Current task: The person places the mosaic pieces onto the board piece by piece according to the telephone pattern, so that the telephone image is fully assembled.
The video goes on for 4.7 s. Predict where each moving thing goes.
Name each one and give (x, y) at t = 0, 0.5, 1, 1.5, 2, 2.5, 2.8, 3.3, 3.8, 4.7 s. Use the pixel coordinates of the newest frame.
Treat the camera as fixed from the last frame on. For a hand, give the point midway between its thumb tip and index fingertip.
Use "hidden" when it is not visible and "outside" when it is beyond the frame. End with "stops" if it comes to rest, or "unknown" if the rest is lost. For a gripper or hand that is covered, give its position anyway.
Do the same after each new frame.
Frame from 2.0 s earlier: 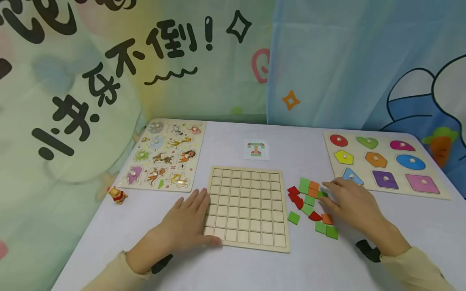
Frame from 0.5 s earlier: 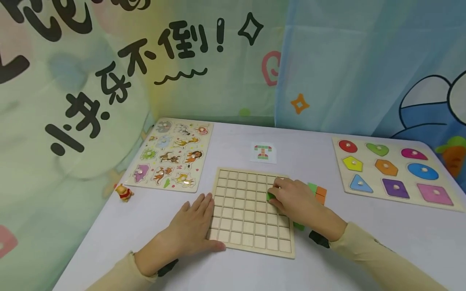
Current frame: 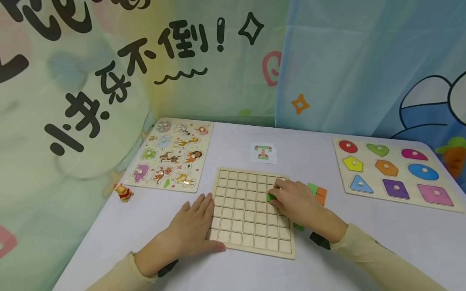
red quarter-circle tile: (321, 223) (321, 223) (321, 223) (321, 223) (320, 223) (321, 223) (320, 215) (285, 199) (275, 190) (275, 188)
right hand: (277, 200) (278, 198) (307, 199) (327, 223) (322, 225) (322, 225) (321, 217) (288, 201) (279, 191) (276, 189)

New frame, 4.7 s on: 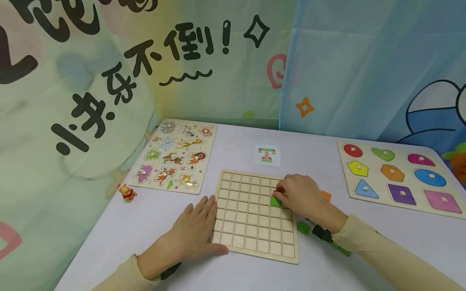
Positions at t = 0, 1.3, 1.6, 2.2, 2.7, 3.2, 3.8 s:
right hand: (280, 192) (275, 190) (275, 190) (307, 197) (322, 212) stops

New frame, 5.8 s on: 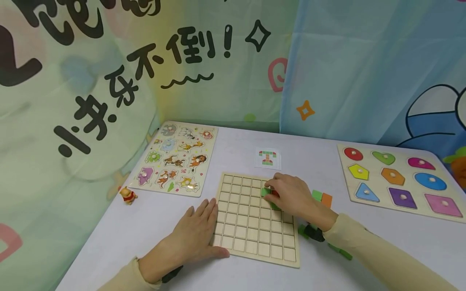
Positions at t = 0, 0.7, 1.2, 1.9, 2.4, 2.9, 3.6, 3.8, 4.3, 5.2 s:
light green square tile: (315, 201) (315, 201) (315, 201) (315, 201) (315, 201) (315, 201) (315, 200) (314, 200) (301, 193) (256, 190)
right hand: (270, 192) (268, 194) (291, 194) (320, 203) (316, 202) (314, 204) (316, 202) (316, 202) (303, 195) (260, 193)

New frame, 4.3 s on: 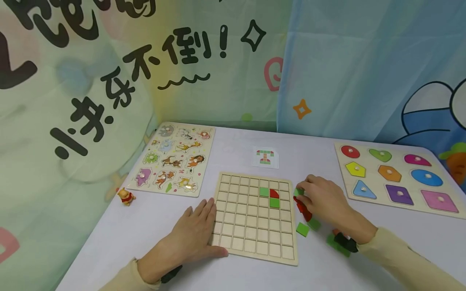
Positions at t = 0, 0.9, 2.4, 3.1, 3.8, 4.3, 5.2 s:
light green square tile: (299, 192) (254, 189) stops
light green square tile: (314, 190) (314, 190) (316, 188) (302, 185) (247, 187) (243, 189) (244, 189)
right hand: (300, 194) (258, 192) (318, 190) (303, 187) (253, 190) (250, 193) (293, 191)

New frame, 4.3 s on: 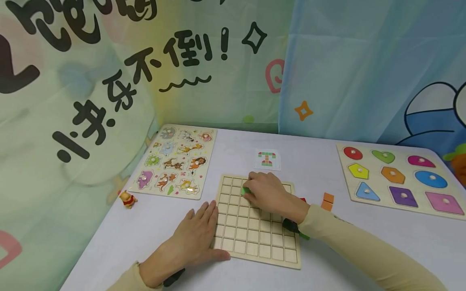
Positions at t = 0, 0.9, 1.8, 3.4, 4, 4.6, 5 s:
red quarter-circle tile: (303, 200) hidden (301, 200) (313, 201) (298, 195) (242, 188) (234, 189)
right hand: (252, 195) (295, 193) (302, 200) (314, 203) (298, 197) (247, 190) (240, 191)

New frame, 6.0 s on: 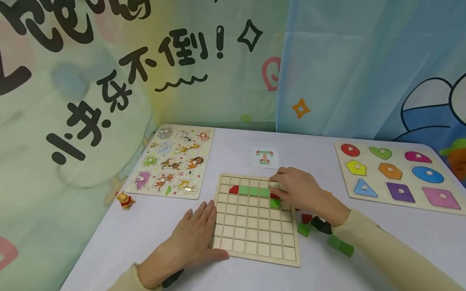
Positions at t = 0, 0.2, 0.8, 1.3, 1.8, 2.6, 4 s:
light green square tile: (315, 224) (315, 224) (315, 224) (316, 224) (307, 220) (239, 197) (233, 199)
right hand: (275, 187) (295, 191) (318, 222) (317, 227) (309, 222) (248, 200) (270, 196)

